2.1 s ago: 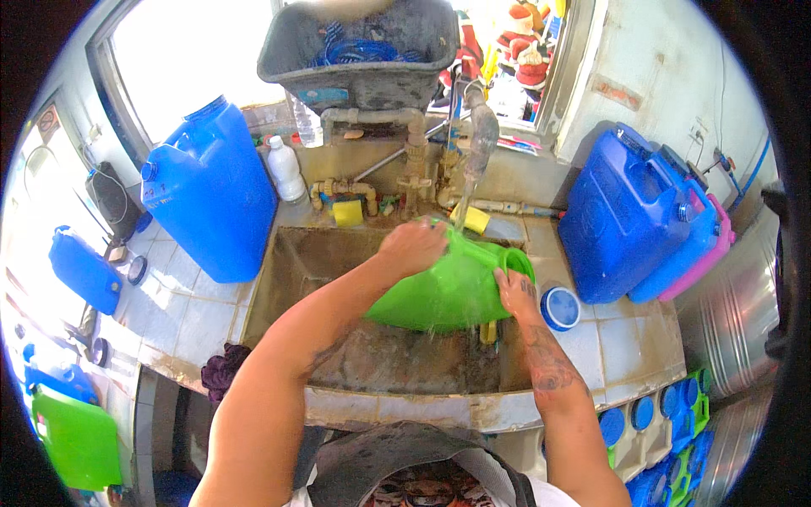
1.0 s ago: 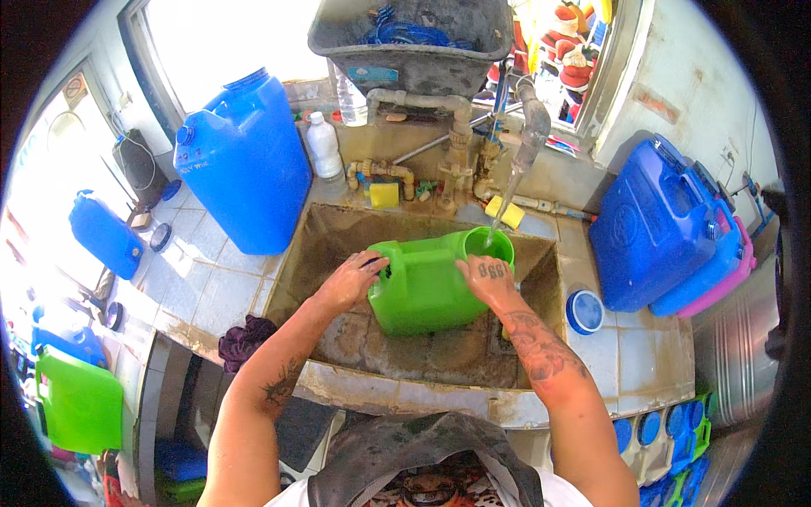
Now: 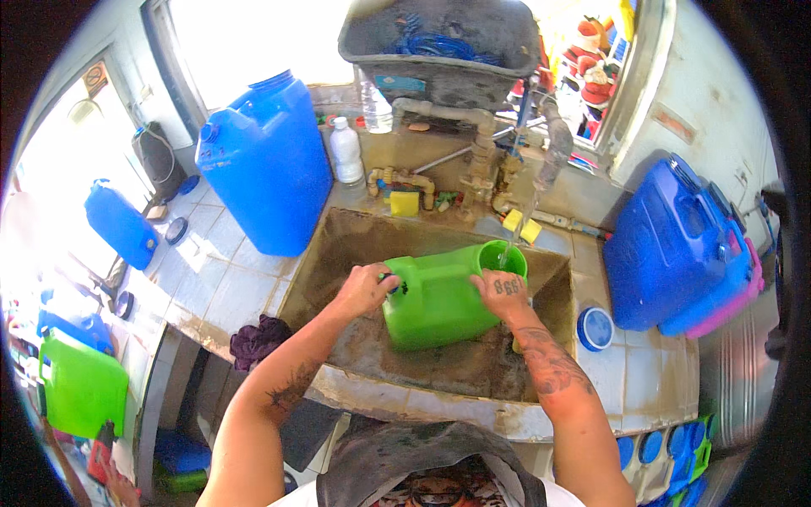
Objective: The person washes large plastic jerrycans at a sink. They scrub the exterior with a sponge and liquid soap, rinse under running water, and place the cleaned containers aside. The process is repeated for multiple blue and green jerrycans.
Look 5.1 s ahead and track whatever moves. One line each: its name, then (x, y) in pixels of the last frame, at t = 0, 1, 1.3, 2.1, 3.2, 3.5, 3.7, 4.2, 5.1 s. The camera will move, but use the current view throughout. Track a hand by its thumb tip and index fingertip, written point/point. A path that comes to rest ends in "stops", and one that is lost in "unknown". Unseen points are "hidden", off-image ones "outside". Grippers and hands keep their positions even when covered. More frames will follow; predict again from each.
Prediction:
green jerrycan: (444, 298) (431, 316) (435, 321) (410, 283) (405, 226) (414, 200) (409, 268) (414, 292) (682, 374)
left hand: (396, 280)/(389, 278) (368, 364)/(364, 356) (371, 356)/(364, 360) (307, 284)/(315, 292) (393, 156)/(352, 124) (427, 128)/(380, 79) (424, 250)/(378, 195) (499, 357)/(493, 289) (529, 388)/(540, 366)
right hand: (473, 281)/(486, 284) (435, 290)/(433, 274) (445, 293)/(443, 282) (471, 253)/(476, 243) (466, 295)/(463, 295) (467, 285)/(462, 286) (471, 293)/(465, 295) (488, 321)/(481, 323) (718, 339)/(721, 312)

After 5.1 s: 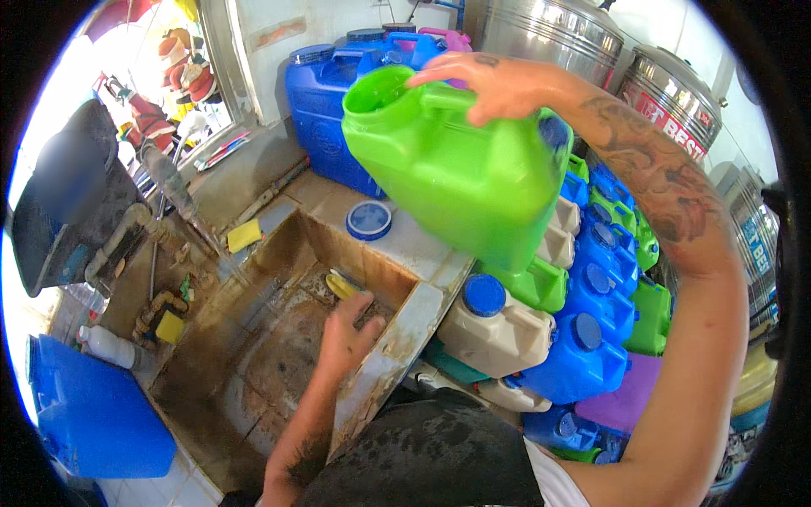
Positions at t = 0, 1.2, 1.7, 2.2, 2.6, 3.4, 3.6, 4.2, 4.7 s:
green jerrycan: (459, 171) (430, 156) (435, 159) (416, 157) (421, 168) (416, 179) (422, 174) (450, 212) (222, 377)
light blue jerrycan: (95, 416) (95, 416) (95, 416) (95, 416) (95, 416) (95, 416) (95, 416) (95, 416) (95, 450)
blue screw cap: (369, 222) (369, 222) (369, 222) (359, 229) (352, 234) (432, 102) (414, 111) (393, 142) (86, 379)
translucent white inner lid: (369, 218) (314, 108) (436, 96) (426, 97) (426, 97) hidden hidden hidden hidden
left hand: (379, 322)/(367, 299) (303, 94)/(300, 83) (432, 105)/(431, 83) (342, 241)/(324, 219) (353, 250)/(331, 223) (429, 130)/(437, 97) (447, 125)/(443, 104) (79, 248)/(77, 242) unknown
right hand: (456, 114)/(435, 96) (442, 82)/(440, 79) (426, 84)/(423, 81) (428, 82)/(424, 77) (436, 89)/(434, 85) (424, 91)/(424, 84) (429, 90)/(428, 82) (518, 153)/(465, 121) (178, 373)/(119, 321)

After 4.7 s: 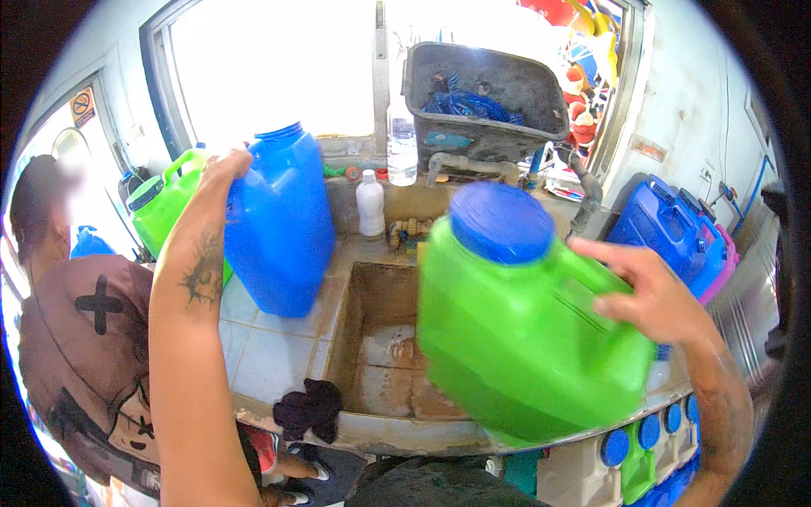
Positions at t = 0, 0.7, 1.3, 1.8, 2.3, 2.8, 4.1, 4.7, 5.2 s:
green jerrycan: (532, 330) (297, 230) (307, 219) stops
dark blue jerrycan: (656, 228) (656, 228) (656, 228) (650, 252) (575, 299) (506, 326) (438, 343) stops
light blue jerrycan: (279, 222) (243, 222) (231, 213) stops
blue screw cap: (501, 223) (304, 134) stops
yellow sponge: (541, 260) (541, 260) (541, 260) (541, 260) (541, 260) (541, 260) (552, 345) (521, 321) (521, 305)
white soap bottle: (370, 204) (370, 204) (370, 204) (370, 204) (370, 204) (370, 204) (371, 208) (493, 227) (454, 214)
left hand: (241, 157)/(241, 145) (211, 169)/(215, 155) (181, 178)/(169, 160) (418, 350)/(417, 337) (444, 371)/(445, 361) (504, 290)/(501, 273) (386, 225)/(367, 214) (501, 240)/(506, 230) (451, 218)/(458, 196)
right hand: (603, 311)/(575, 243) (277, 164)/(281, 164) (637, 203)/(637, 189) (661, 220)/(667, 206) (632, 291)/(628, 281) (516, 284)/(513, 260) (562, 331)/(551, 330) (527, 295)/(514, 294) (522, 283)/(510, 281)

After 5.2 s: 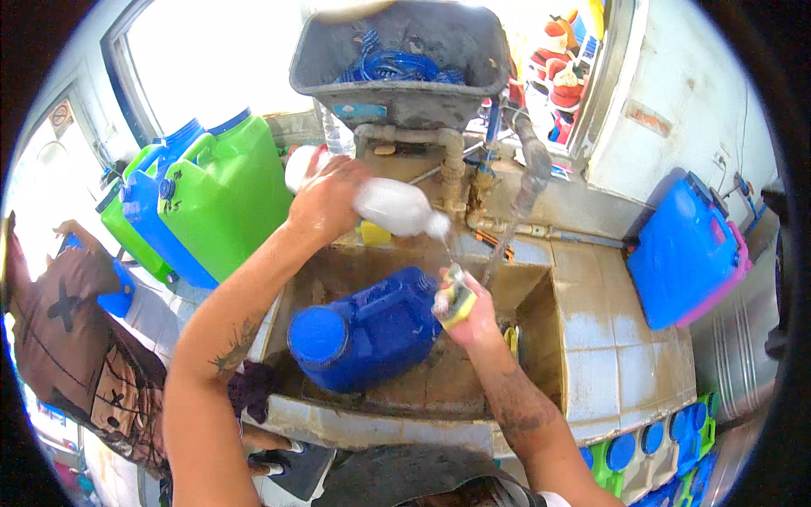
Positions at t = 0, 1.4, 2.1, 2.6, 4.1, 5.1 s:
dark blue jerrycan: (365, 332) (364, 334) (357, 330) (380, 324) (365, 349) (394, 361)
yellow sponge: (456, 300) (383, 334) (361, 312) (397, 364) hidden (410, 292)
white soap bottle: (367, 194) (309, 186) stops
left hand: (361, 199)/(368, 173) (389, 303)/(386, 287) (353, 270)/(359, 262) (382, 281)/(382, 291) (333, 307)/(329, 303) (350, 340)/(351, 325)
right hand: (465, 273)/(447, 270) (386, 365)/(370, 317) (376, 317)/(366, 308) (381, 400)/(393, 349) (405, 296)/(397, 300) (420, 316)/(416, 304)

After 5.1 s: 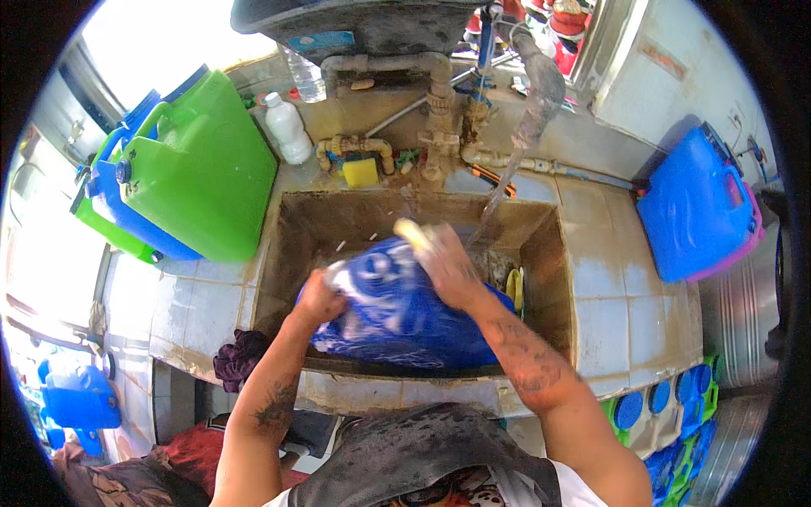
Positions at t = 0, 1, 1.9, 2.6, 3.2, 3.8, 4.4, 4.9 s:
dark blue jerrycan: (399, 311) (381, 281) (390, 285) (382, 291) (423, 304) (420, 302) (374, 309) (380, 313)
yellow sponge: (413, 236) (356, 232) (378, 220) (444, 245) (417, 265) (486, 286) (442, 279) (464, 278)
left hand: (350, 293)/(351, 275) (347, 280)/(343, 288) (359, 277)/(351, 274) (369, 270)/(366, 269) (345, 302)/(341, 282) (341, 304)/(341, 282) (418, 280)/(419, 268) (433, 285)/(426, 276)
right hand: (426, 261)/(421, 248) (371, 257)/(372, 227) (364, 251)/(379, 217) (427, 278)/(426, 246) (423, 294)/(430, 257) (459, 300)/(479, 268) (432, 294)/(436, 276) (470, 283)/(475, 277)

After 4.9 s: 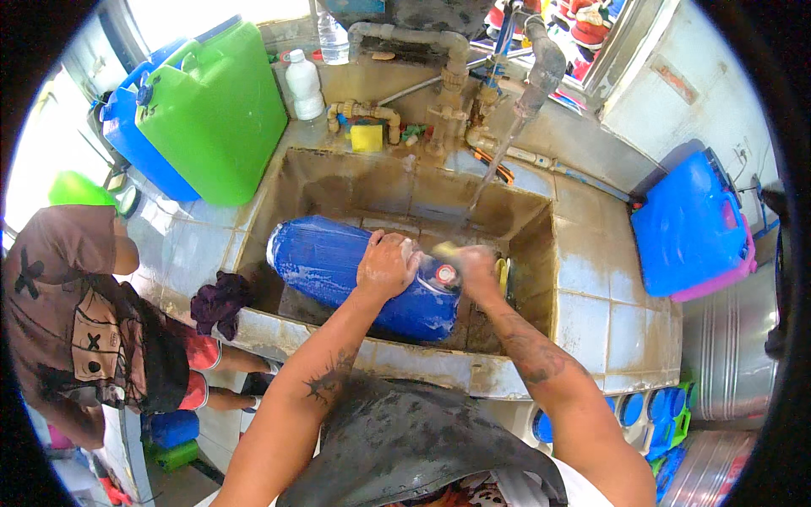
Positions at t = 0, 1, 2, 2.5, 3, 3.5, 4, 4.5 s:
dark blue jerrycan: (361, 276) (351, 258) (390, 249) (386, 246) (366, 245) (396, 230) (436, 223) (437, 231)
yellow sponge: (449, 253) (499, 153) (508, 160) stops
left hand: (417, 254)/(411, 246) (433, 250)/(413, 245) (466, 218)/(455, 225) (458, 226)/(460, 210) (292, 231)/(273, 237) (385, 211)/(369, 170) (468, 192)/(466, 178) (506, 171)/(493, 173)
right hand: (454, 259)/(460, 255) (483, 176)/(487, 164) (458, 247)/(470, 233) (458, 246)/(465, 229) (434, 242)/(446, 223) (454, 205)/(446, 194) (470, 204)/(494, 169) (469, 220)/(495, 180)

